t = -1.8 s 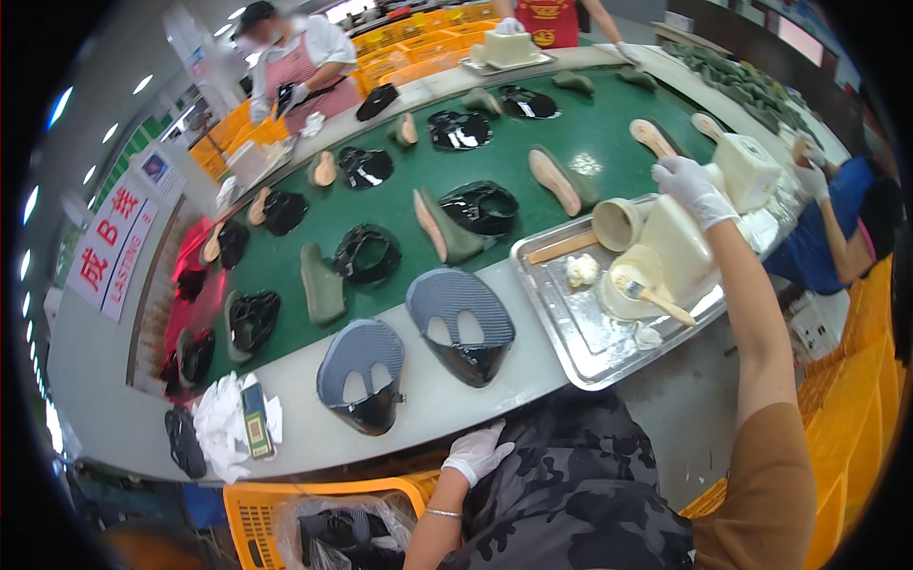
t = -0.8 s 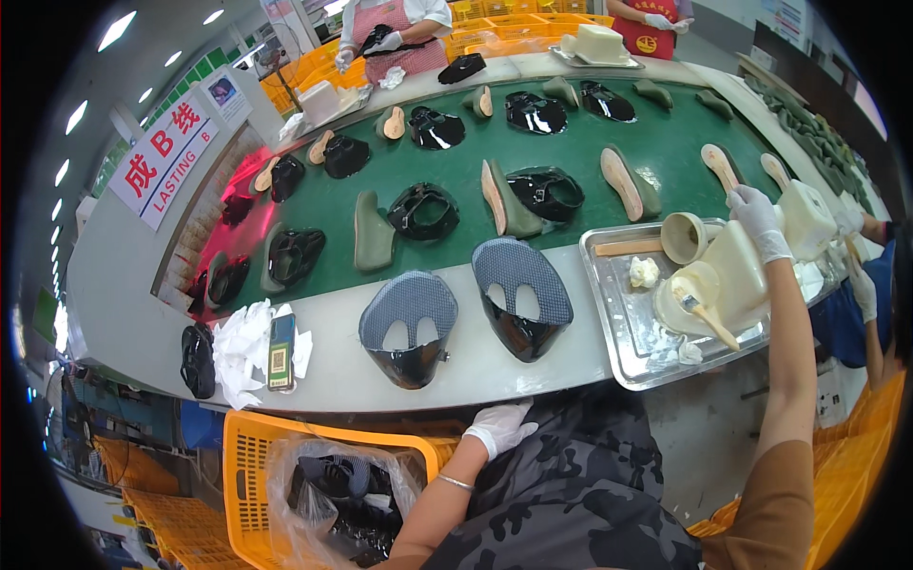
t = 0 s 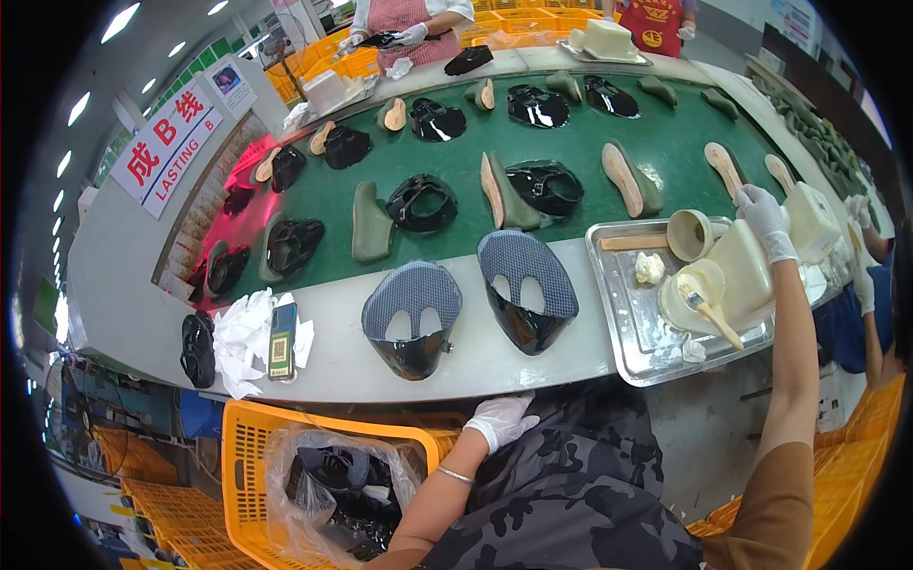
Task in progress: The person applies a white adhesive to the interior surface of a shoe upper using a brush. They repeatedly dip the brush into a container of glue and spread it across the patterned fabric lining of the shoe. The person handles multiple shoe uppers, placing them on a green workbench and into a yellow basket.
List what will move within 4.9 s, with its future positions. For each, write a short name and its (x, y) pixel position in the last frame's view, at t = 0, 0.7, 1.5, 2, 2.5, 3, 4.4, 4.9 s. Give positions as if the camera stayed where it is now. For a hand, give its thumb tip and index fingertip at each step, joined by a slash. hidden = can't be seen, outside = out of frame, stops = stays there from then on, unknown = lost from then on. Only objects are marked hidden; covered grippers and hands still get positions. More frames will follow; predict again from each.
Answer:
right hand: (738, 191)/(740, 202) (783, 373)/(801, 241) (655, 303)/(633, 241) (664, 149)/(655, 112) (704, 361)/(685, 303) (569, 377)/(545, 343) (703, 142)/(702, 116) (705, 117)/(703, 95)

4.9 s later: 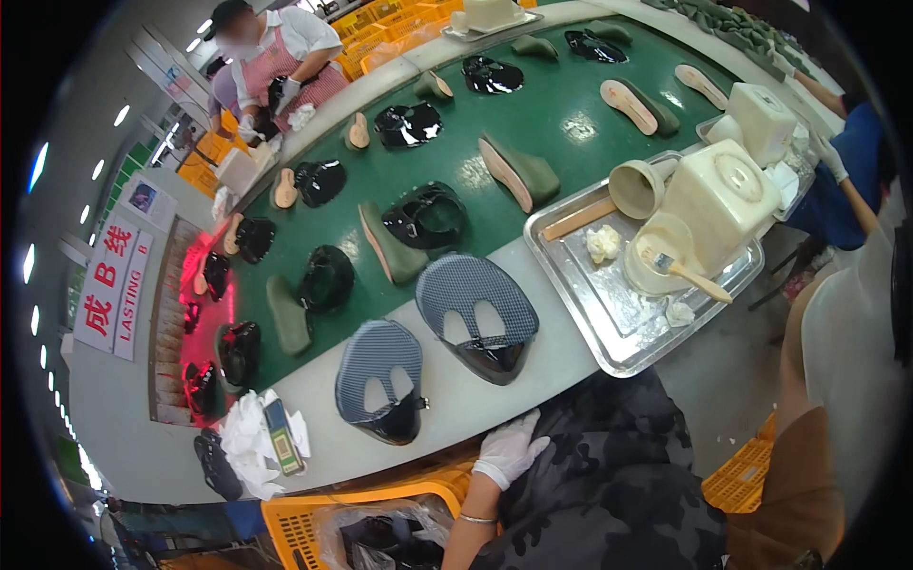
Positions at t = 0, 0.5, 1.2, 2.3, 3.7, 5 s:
right hand: (588, 56)/(576, 31) (626, 248)/(611, 219) (657, 129)/(662, 132) (670, 125)/(674, 132) (667, 127)/(671, 137) (666, 130)/(671, 139)

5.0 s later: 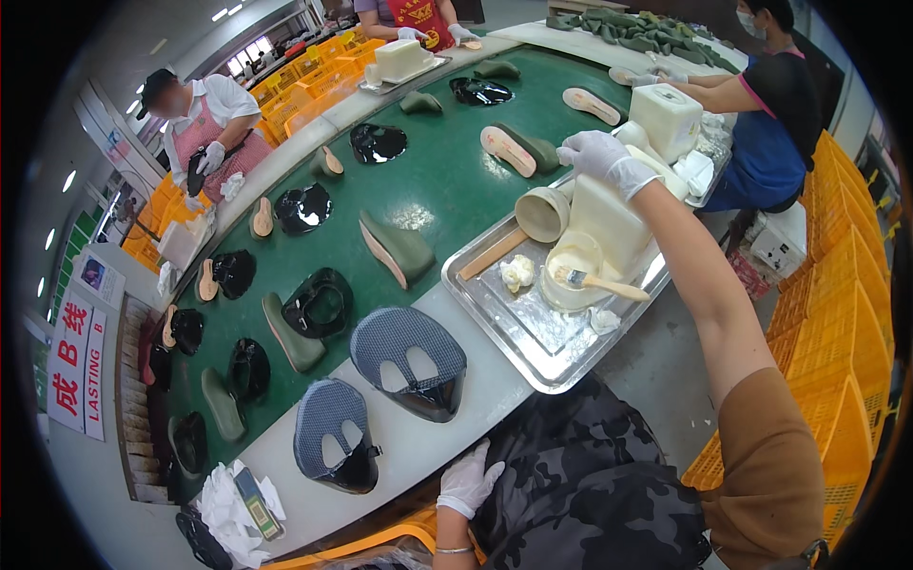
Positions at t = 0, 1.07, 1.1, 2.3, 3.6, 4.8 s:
glossy black shoe upper with patterned lining: (408, 362) (413, 364) (414, 364) (400, 230) hidden (388, 249)
glossy black shoe upper with patterned lining: (335, 435) (335, 435) (335, 435) (335, 435) (391, 218) (524, 155)
left hand: (502, 464)/(483, 442) (417, 429)/(407, 410) (420, 428)/(409, 410) (432, 432)/(434, 414) (405, 446)/(379, 428) (422, 433)/(397, 422)
right hand: (563, 153)/(570, 160) (487, 393)/(473, 399) (484, 390)/(467, 398) (426, 239)/(427, 225) (454, 206)/(450, 216) (442, 265)/(441, 258)

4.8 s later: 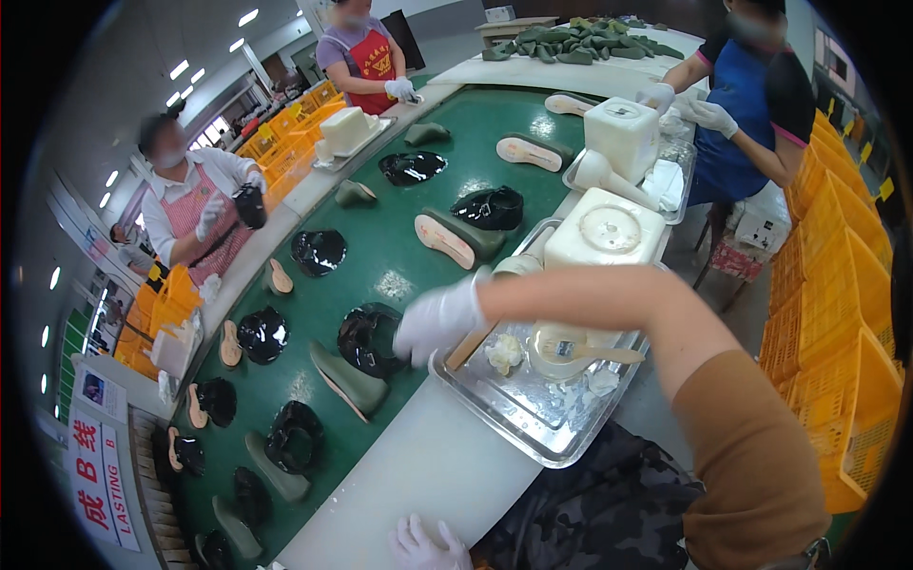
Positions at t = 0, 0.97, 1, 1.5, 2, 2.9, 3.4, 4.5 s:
glossy black shoe upper with patterned lining: hidden outside outside outside outside (365, 534) (371, 516) (449, 466)
glossy black shoe upper with patterned lining: hidden hidden hidden hidden outside (367, 541) (369, 519) (369, 519)
wooden-handled glue brush: (593, 352) (593, 352) (593, 352) (593, 352) (593, 352) (593, 352) (593, 352) (588, 327)
left hand: (441, 523)/(414, 517) outside outside outside outside outside outside (453, 488)/(451, 473)
right hand: (426, 363)/(424, 353) (409, 430)/(383, 410) (410, 427)/(384, 407) (413, 418)/(389, 399) (415, 420)/(390, 401) (504, 499)/(474, 485) (534, 475)/(506, 462) (584, 334)/(572, 318)

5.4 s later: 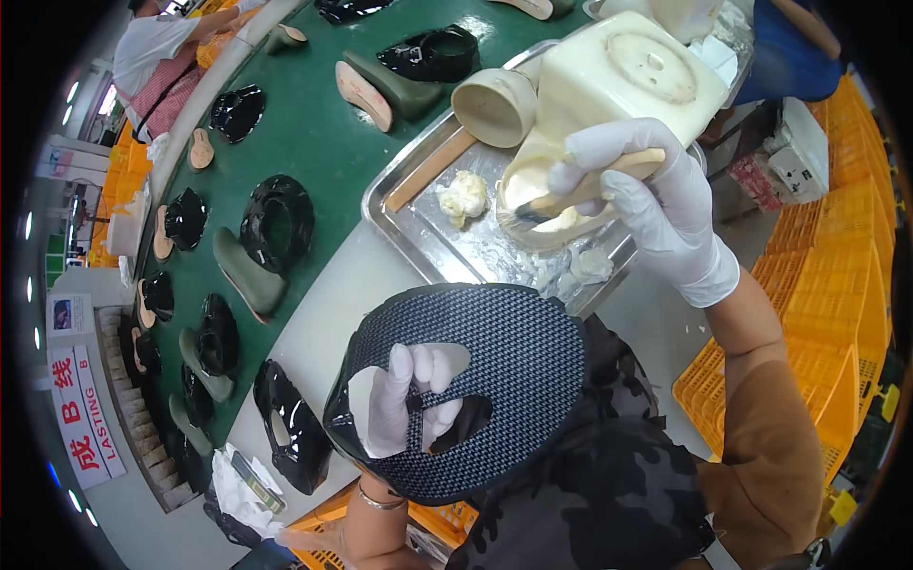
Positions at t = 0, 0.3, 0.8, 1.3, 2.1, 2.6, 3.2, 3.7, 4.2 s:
glossy black shoe upper with patterned lining: (456, 392) (479, 389) (491, 388) (487, 385) (423, 361) (429, 375) (383, 354) (337, 328) (326, 281)
wooden-handled glue brush: (588, 187) (558, 209) (589, 183) (610, 163) (598, 255) (541, 206) (566, 299) (548, 344) (493, 266)
left hand: (387, 346)/(421, 385) (428, 321)/(446, 370) (437, 325)/(462, 371) (429, 346)/(464, 387) (354, 383)/(402, 399) (345, 411)/(396, 419) (313, 418)/(366, 413) (301, 452)/(344, 416) (292, 376)/(324, 271)
right hand: (609, 180)/(583, 153) (533, 264)/(491, 226) (568, 217)/(547, 185) (587, 182)/(555, 154) (641, 238)/(621, 221) (601, 164)/(557, 133) (615, 249)/(590, 240) (541, 331)/(495, 327) (508, 311)/(455, 315)

